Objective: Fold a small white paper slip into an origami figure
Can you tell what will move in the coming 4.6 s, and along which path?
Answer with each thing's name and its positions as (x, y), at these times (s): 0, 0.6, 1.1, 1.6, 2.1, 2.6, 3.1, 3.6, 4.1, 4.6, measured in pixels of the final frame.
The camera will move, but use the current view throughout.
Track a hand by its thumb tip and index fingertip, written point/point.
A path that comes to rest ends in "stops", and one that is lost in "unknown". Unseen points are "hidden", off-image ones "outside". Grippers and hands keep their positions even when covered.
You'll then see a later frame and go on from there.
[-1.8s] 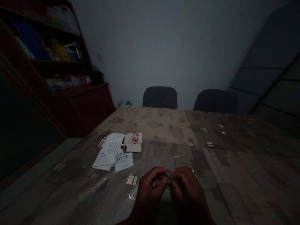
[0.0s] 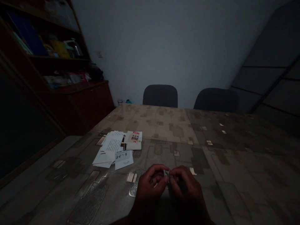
left hand: (168, 177)/(167, 171) (168, 174)/(164, 168) (168, 173)/(165, 168) (168, 170)/(166, 175) (166, 166)/(167, 168) (169, 173)/(169, 172) stops

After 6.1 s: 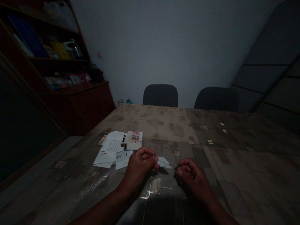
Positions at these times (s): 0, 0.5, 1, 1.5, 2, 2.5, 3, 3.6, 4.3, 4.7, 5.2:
small folded white paper slip: (164, 163) (168, 172) (166, 170) (167, 170) (167, 172) (169, 174) (174, 164) (168, 173) (172, 172) stops
left hand: (161, 158)/(155, 157) (165, 165)/(162, 164) (162, 161)/(159, 160) (161, 157)/(160, 155) (171, 176)/(168, 179) (164, 174)/(166, 181) (156, 152)/(158, 151) (171, 170)/(165, 170) (171, 169)/(173, 171) (174, 174)/(172, 174) (174, 175)/(171, 174)
right hand: (177, 168)/(178, 167) (172, 172)/(175, 180) (171, 172)/(173, 178) (172, 173)/(176, 182) (171, 176)/(176, 185) (171, 176)/(175, 186) (178, 168)/(180, 180) (174, 171)/(171, 182) (175, 171)/(176, 179) (174, 173)/(176, 177) (173, 177)/(173, 179)

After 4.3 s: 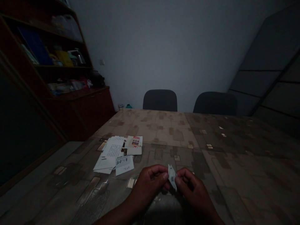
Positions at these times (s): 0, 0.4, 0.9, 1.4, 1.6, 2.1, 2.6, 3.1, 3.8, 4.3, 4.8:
small folded white paper slip: (172, 177) (172, 178) (171, 176) (171, 177) (171, 178) (172, 179) (171, 180) (169, 182) (171, 188) stops
left hand: (171, 173)/(173, 176) (174, 178)/(172, 179) (173, 179)/(171, 179) (172, 178)/(171, 180) (171, 178)/(171, 179) (174, 180)/(173, 181) (173, 181)/(173, 182) (172, 181)/(169, 178) (170, 194)/(168, 200) (167, 198)/(168, 201) (171, 205)/(172, 206)
right hand: (175, 175)/(177, 184) (174, 178)/(176, 182) (173, 182)/(173, 184) (171, 182)/(172, 184) (173, 181)/(171, 186) (175, 181)/(174, 185) (173, 181)/(175, 179) (170, 180)/(174, 185) (173, 186)/(175, 189) (174, 187)/(175, 187) (175, 183)/(173, 179)

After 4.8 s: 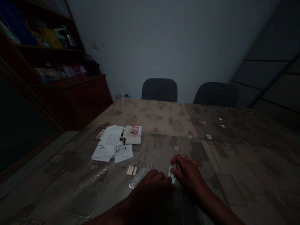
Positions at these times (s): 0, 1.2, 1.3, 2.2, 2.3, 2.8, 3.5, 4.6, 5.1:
small folded white paper slip: (171, 175) (171, 175) (171, 175) (170, 177) (170, 176) (172, 181) (170, 186) stops
left hand: (169, 190)/(170, 191) (167, 192)/(171, 193) (167, 192)/(172, 192) (160, 184)/(166, 186) (159, 177)/(167, 177) (163, 181)/(169, 179) (169, 206)/(169, 193) (171, 204)/(170, 198) (169, 202)/(169, 197)
right hand: (173, 171)/(172, 167) (172, 164)/(173, 165) (172, 163)/(173, 165) (173, 179)/(174, 175) (174, 179)/(175, 173) (178, 173)/(183, 177) (179, 182)/(177, 179) (180, 184)/(177, 177) (179, 187)/(175, 180)

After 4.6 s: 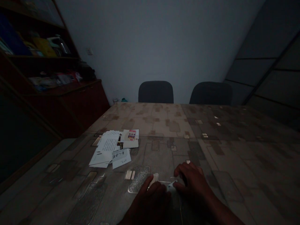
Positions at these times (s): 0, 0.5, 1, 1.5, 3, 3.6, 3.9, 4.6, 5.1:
small folded white paper slip: (171, 187) (169, 186) (167, 173) (168, 172) (168, 173) (169, 176) stops
left hand: (170, 206)/(169, 200) (169, 204)/(168, 198) (161, 182)/(161, 167) (168, 170)/(168, 172) (167, 169)/(168, 171) (165, 178)/(168, 177) (166, 176)/(168, 174) (166, 176)/(167, 179) (165, 176)/(165, 178)
right hand: (179, 185)/(176, 178) (178, 188)/(173, 182) (173, 170)/(177, 174) (173, 173)/(175, 178) (173, 175)/(170, 179) (172, 175)/(172, 179) (172, 175)/(173, 181) (173, 178)/(172, 180) (172, 174)/(173, 175)

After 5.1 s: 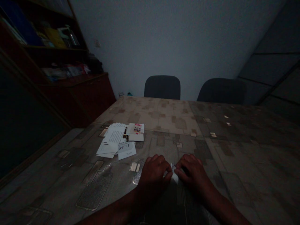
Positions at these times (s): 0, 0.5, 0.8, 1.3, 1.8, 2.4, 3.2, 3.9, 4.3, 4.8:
left hand: (169, 171)/(169, 173) (167, 182)/(173, 175) (167, 181)/(171, 177) (164, 180)/(172, 174) (166, 177)/(172, 174) (166, 177)/(171, 174) (166, 179)/(172, 175) (173, 166)/(171, 173) (172, 168)/(173, 179) (174, 171)/(172, 177)
right hand: (176, 170)/(177, 171) (177, 170)/(177, 171) (178, 169)/(177, 169) (176, 171)/(175, 166) (179, 171)/(175, 165) (177, 171)/(175, 170) (177, 171)/(175, 168) (175, 169)/(175, 171) stops

